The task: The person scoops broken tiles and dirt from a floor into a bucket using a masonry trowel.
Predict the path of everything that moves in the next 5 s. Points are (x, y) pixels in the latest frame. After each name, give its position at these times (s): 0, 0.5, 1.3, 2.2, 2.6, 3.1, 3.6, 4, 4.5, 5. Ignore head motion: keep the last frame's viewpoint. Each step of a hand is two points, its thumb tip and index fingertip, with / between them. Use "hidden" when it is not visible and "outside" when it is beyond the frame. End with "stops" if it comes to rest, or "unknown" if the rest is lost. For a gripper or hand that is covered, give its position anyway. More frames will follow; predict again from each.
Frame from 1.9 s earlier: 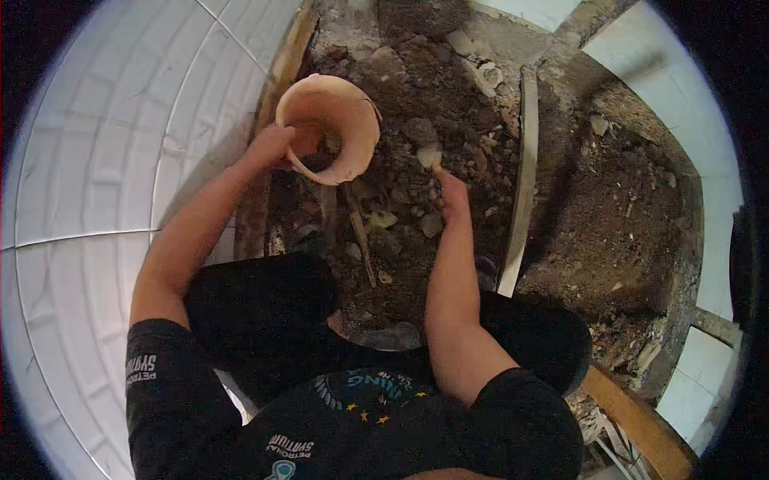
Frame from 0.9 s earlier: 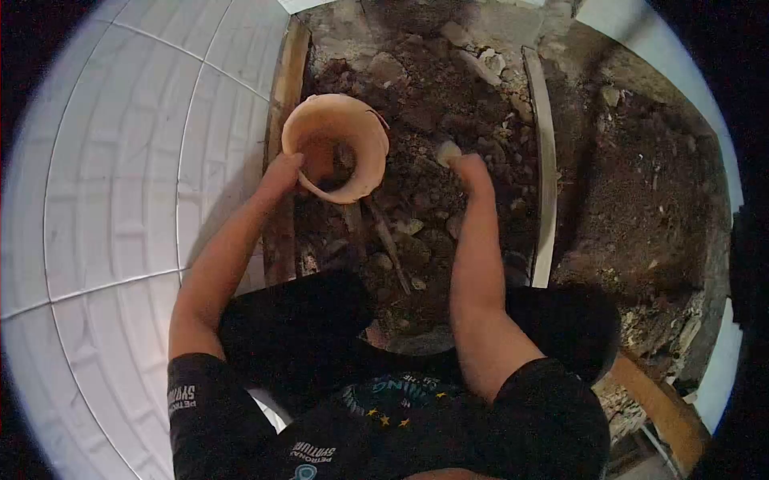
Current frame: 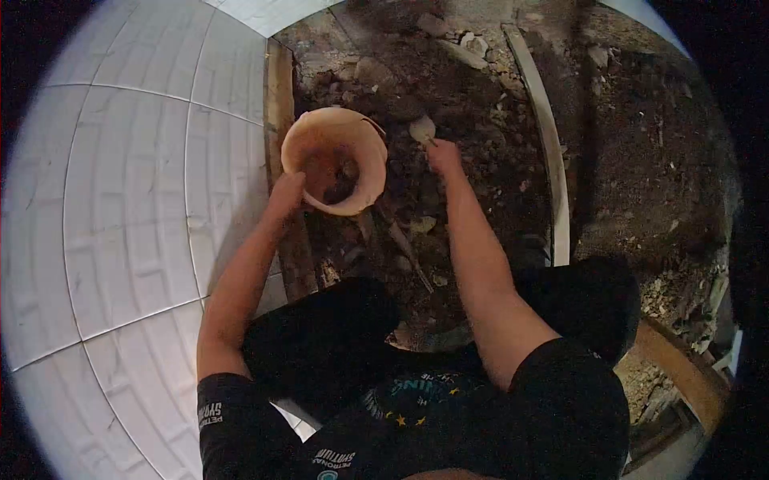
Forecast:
metal masonry trowel: (423, 131) (408, 105) (476, 127) (457, 146) (466, 132) (451, 140) (403, 97) (442, 80) (501, 132) (503, 139)
right hand: (423, 139)/(429, 147) (416, 124)/(424, 120) (463, 149)/(473, 146) (459, 159)/(463, 160) (467, 141)/(471, 143) (454, 148)/(460, 145) (419, 124)/(426, 109) (457, 109)/(467, 99) (491, 152)/(501, 153) (496, 157)/(506, 162)

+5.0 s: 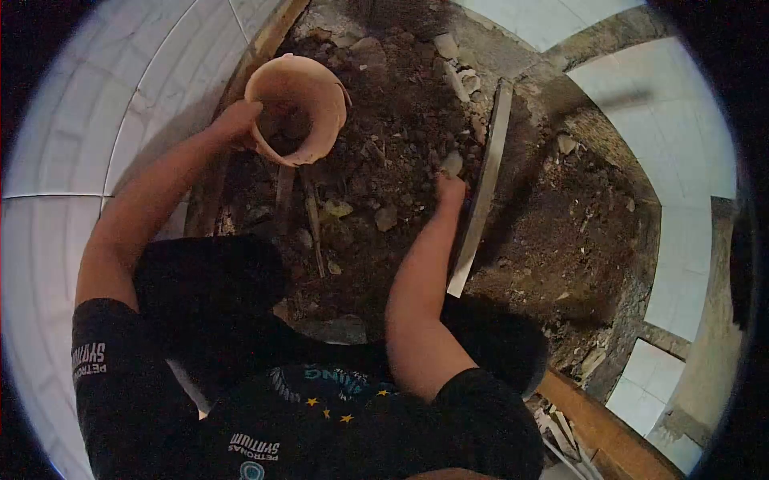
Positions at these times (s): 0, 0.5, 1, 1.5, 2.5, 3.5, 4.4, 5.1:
orange plastic bucket: (296, 110) (307, 122) (307, 115) (299, 117) (292, 110) (301, 113) stops
metal masonry trowel: (452, 164) (439, 153) (417, 165) (419, 141) (371, 86) (419, 161) (412, 146) (416, 114)
jagged white tile shard: hidden hidden hidden hidden hidden hidden (403, 139) (400, 105)
left hand: (260, 108)/(256, 121) (274, 115)/(269, 104) (280, 111)/(274, 114) (264, 116)/(261, 109) (262, 117)/(256, 121) (268, 112)/(262, 129) (269, 103)/(264, 120) (266, 111)/(259, 123)
right hand: (439, 177)/(444, 184) (426, 169)/(434, 173) (413, 177)/(416, 176) (414, 147)/(418, 150) (377, 128)/(388, 110) (402, 171)/(410, 172) (406, 149)/(411, 149) (415, 134)/(416, 128)

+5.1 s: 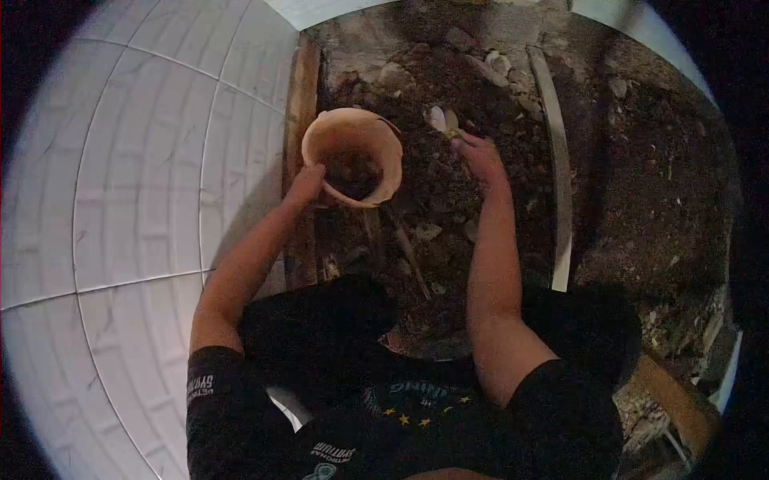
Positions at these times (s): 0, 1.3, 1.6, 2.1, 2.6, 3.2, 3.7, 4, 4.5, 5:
metal masonry trowel: (449, 122) (478, 145) (472, 142) (475, 133) (471, 131) (469, 134) (442, 129) (382, 108) (505, 183) (467, 154)
jagged white tile shard: (437, 118) (353, 171) (353, 171) (353, 171) (353, 171) (353, 171) (353, 171) (353, 171) hidden hidden
right hand: (457, 142)/(457, 135) (472, 158)/(481, 156) (459, 155)/(471, 150) (474, 139)/(480, 145) (464, 144)/(472, 135) (474, 146)/(475, 145) (449, 146)/(450, 139) (403, 150)/(405, 125) (514, 181)/(521, 178) (466, 163)/(466, 167)

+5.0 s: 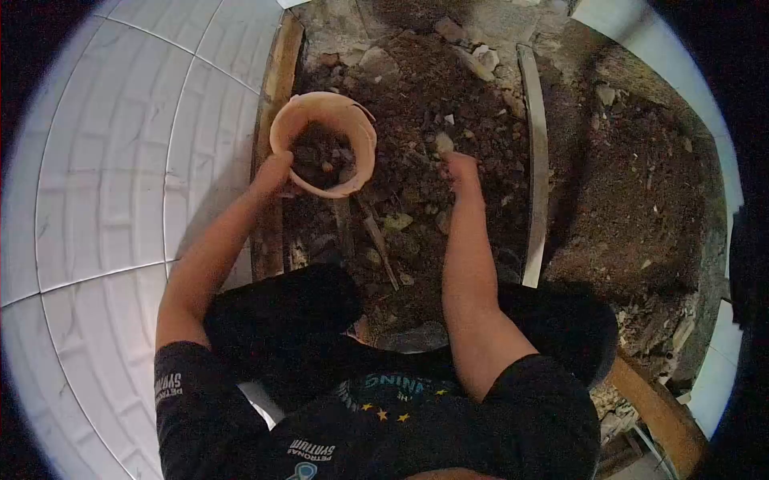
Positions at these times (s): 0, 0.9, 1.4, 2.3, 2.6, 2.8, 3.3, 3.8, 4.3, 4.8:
metal masonry trowel: (445, 145) (440, 125) (397, 101) (473, 135) (446, 124) (498, 140) (477, 152) (461, 156) (475, 164) (463, 157)
right hand: (443, 154)/(442, 159) (444, 127)/(441, 132) (408, 130)/(413, 117) (460, 155)/(471, 151) (437, 150)/(446, 141) (488, 151)/(498, 150) (479, 160)/(481, 158) (470, 171)/(470, 167) (502, 192)/(494, 177) (471, 162)/(473, 164)

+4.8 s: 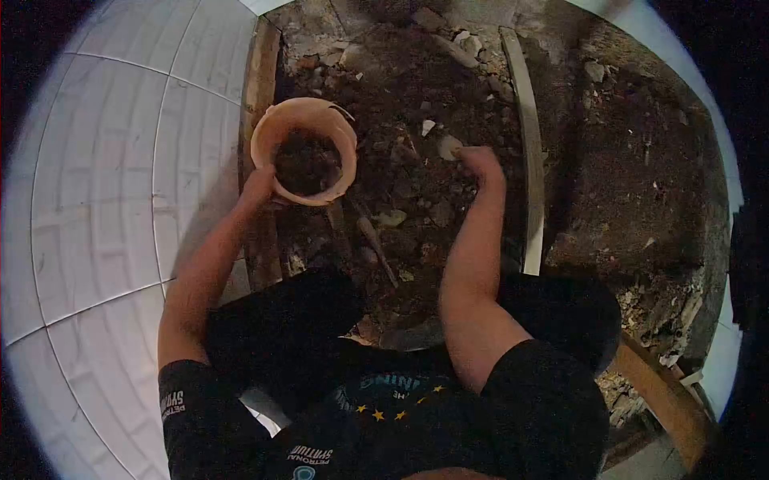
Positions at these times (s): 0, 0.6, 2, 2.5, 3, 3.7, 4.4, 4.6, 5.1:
metal masonry trowel: (449, 148) (433, 129) (480, 145) (429, 136) (446, 160) (437, 161) (435, 156) (436, 163) (442, 169)
right hand: (458, 152)/(460, 154) (435, 131)/(437, 133) (480, 152)/(491, 151) (433, 153)/(438, 144) (461, 161)/(466, 158) (453, 165)/(452, 163) (452, 166)/(449, 157) (460, 173)/(457, 167) (456, 179)/(455, 169)

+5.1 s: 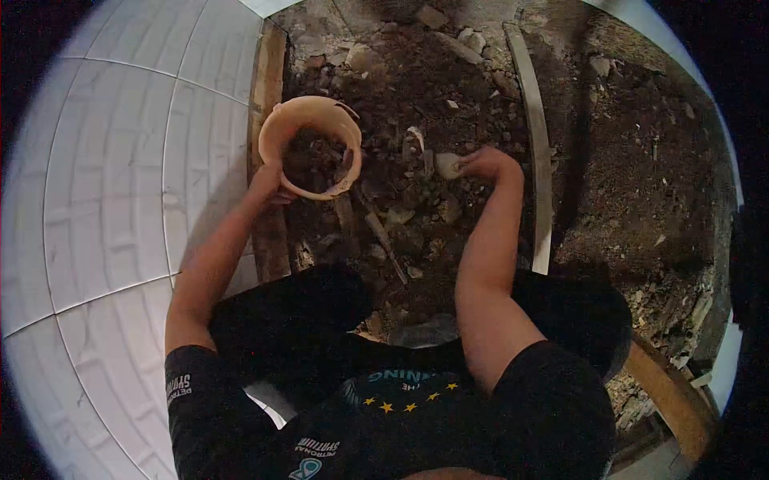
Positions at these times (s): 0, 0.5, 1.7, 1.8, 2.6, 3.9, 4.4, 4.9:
metal masonry trowel: (448, 166) (430, 158) (338, 112) (364, 101) (433, 151) (449, 138) (461, 137) (456, 142)
narrow white tile shard: (428, 162) (425, 156) (337, 147) (328, 146) stops
large white tile shard: (416, 137) (416, 137) (416, 137) (417, 135) (421, 126) (432, 113) stops
right hand: (462, 175)/(461, 165) (441, 173)/(443, 166) (367, 145)/(366, 124) (383, 135)/(385, 117) (448, 165)/(449, 158) (452, 141)/(457, 140) (460, 135)/(462, 147) (466, 147)/(468, 148)

